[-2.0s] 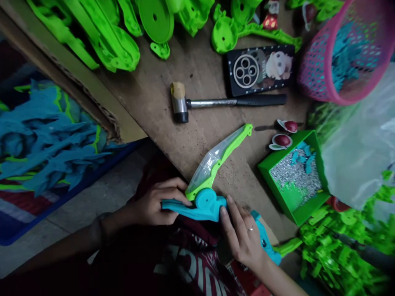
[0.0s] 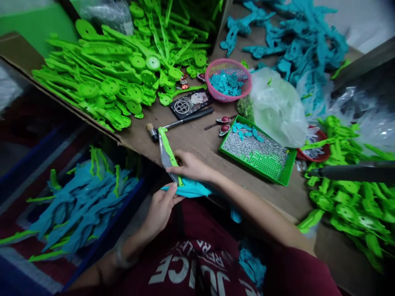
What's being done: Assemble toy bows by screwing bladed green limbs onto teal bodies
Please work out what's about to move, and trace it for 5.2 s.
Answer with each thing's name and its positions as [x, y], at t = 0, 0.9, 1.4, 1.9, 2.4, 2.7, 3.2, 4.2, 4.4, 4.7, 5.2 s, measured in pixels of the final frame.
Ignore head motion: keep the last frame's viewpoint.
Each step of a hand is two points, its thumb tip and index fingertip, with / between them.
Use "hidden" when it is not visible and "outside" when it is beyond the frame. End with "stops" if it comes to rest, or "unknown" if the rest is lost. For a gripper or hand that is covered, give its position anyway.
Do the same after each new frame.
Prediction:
teal toy bow with green bladed limbs: [201, 189] [238, 202] [242, 204] [241, 203] [240, 204] [241, 203] [240, 204] [239, 204] [241, 204] [240, 206] [238, 205]
grey electric screwdriver: [358, 173] [358, 173] [358, 173] [358, 173] [358, 173] [358, 173] [358, 173] [358, 173] [358, 173] outside [346, 158]
left hand: [178, 182]/[185, 185] [193, 213]/[194, 210] [229, 201]/[237, 194] [229, 200]/[233, 195] [230, 201]/[234, 195] [231, 202]/[235, 195] [225, 198]/[232, 196] [222, 206]/[234, 198] [222, 207]/[235, 199] [227, 215]/[239, 206] [232, 219]/[238, 216]
right hand: [166, 170]/[173, 164] [325, 253]/[328, 246] [216, 240]/[216, 232] [214, 219]/[224, 206] [211, 218]/[220, 204] [214, 217]/[226, 205] [207, 216]/[217, 202] [230, 230]/[223, 218] [251, 232]/[248, 221] outside [309, 143]/[305, 139]

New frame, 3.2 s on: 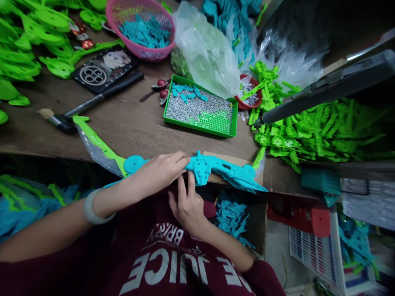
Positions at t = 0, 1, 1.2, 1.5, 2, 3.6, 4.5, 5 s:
grey electric screwdriver: [324, 89] [324, 89] [324, 89] [322, 92] [264, 83] [263, 78] [259, 81] [252, 178]
left hand: [182, 168]/[190, 163] [181, 177]/[192, 165] [181, 178]/[192, 165] [189, 183]/[198, 170] [195, 184]/[201, 179] [200, 185]/[203, 180] [196, 181]/[203, 177] [196, 182]/[203, 176]
right hand: [172, 192]/[179, 176] [197, 195]/[188, 187] [212, 188]/[205, 180] [299, 105]/[303, 83] [236, 84]/[234, 83] [240, 86]/[239, 82] [238, 82]/[238, 81] [239, 196]/[221, 185]

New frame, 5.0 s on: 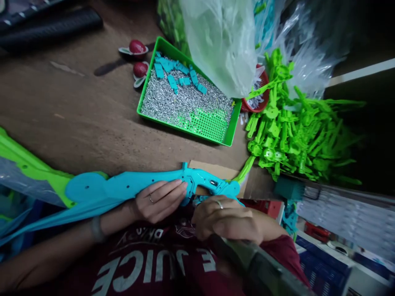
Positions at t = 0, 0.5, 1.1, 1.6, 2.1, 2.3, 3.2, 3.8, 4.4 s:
grey electric screwdriver: [259, 265] hidden [310, 80] [289, 80] [368, 134] [353, 118] [354, 213] [314, 227] [306, 181]
small teal cover plate: hidden hidden hidden hidden [221, 181] [223, 183] [209, 183] [202, 183] [206, 181]
left hand: [177, 203]/[187, 195] [181, 199]/[190, 189] [203, 74]/[189, 66] unknown
right hand: [238, 292]/[213, 257] [269, 193]/[306, 157] [265, 84]/[266, 67] [255, 82]/[249, 67] [342, 127]/[315, 108] [327, 120]/[298, 105] [275, 203]/[303, 179] [237, 210]/[254, 195] unknown

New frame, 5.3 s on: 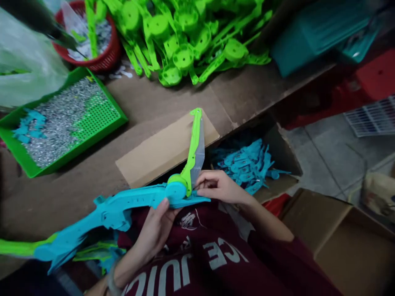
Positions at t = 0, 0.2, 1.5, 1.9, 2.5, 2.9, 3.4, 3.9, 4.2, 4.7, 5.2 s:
teal toy bow with green bladed limbs: [111, 212] [113, 208] [90, 213] [75, 205] [70, 199] [81, 205] [58, 222] [27, 243] [9, 259] [31, 257] [29, 262]
small teal cover plate: [136, 200] [137, 195] [120, 199] [109, 195] [104, 190] [112, 187] hidden hidden hidden hidden hidden
left hand: [167, 195]/[174, 187] [160, 195]/[170, 185] [167, 203]/[165, 185] [160, 210]/[161, 195] [151, 203]/[157, 193] [157, 187]/[165, 180] [121, 229]/[138, 209] [38, 258]/[69, 240] [47, 262]/[67, 250] [60, 253]/[89, 236] [43, 264]/[78, 239]
right hand: [194, 193]/[196, 190] [190, 193]/[200, 191] [170, 152]/[171, 143] [175, 172]/[175, 167] [181, 177]/[180, 169] [170, 190]/[184, 200] unknown

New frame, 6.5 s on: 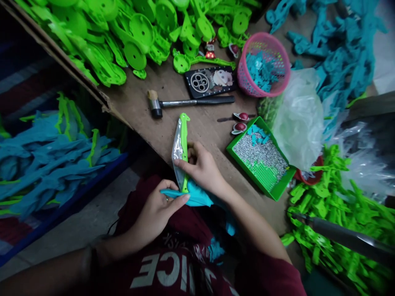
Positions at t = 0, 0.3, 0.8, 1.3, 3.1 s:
teal toy bow with green bladed limbs: [213, 201] [211, 202] [209, 202] [206, 195] [246, 219]
left hand: [190, 195]/[178, 193] [185, 193]/[176, 192] [184, 201]/[174, 202] [186, 202]/[173, 201] [180, 178]/[172, 154]
right hand: [175, 160]/[181, 145] [172, 164]/[171, 155] [182, 155]/[187, 152] [184, 153]/[187, 153] [380, 250]/outside

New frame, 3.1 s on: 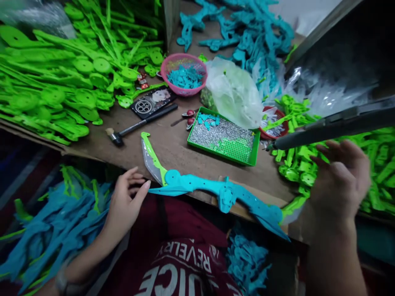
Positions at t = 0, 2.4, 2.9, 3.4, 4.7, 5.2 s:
teal toy bow with green bladed limbs: [226, 193] [229, 190] [233, 196] [245, 197] stops
grey electric screwdriver: [333, 126] hidden hidden [287, 128] [323, 127] [288, 124]
left hand: [148, 182]/[139, 168] [172, 189]/[177, 191] [178, 189]/[180, 190] [198, 160]/[208, 153] [231, 152]/[234, 146] [204, 168]/[211, 160]

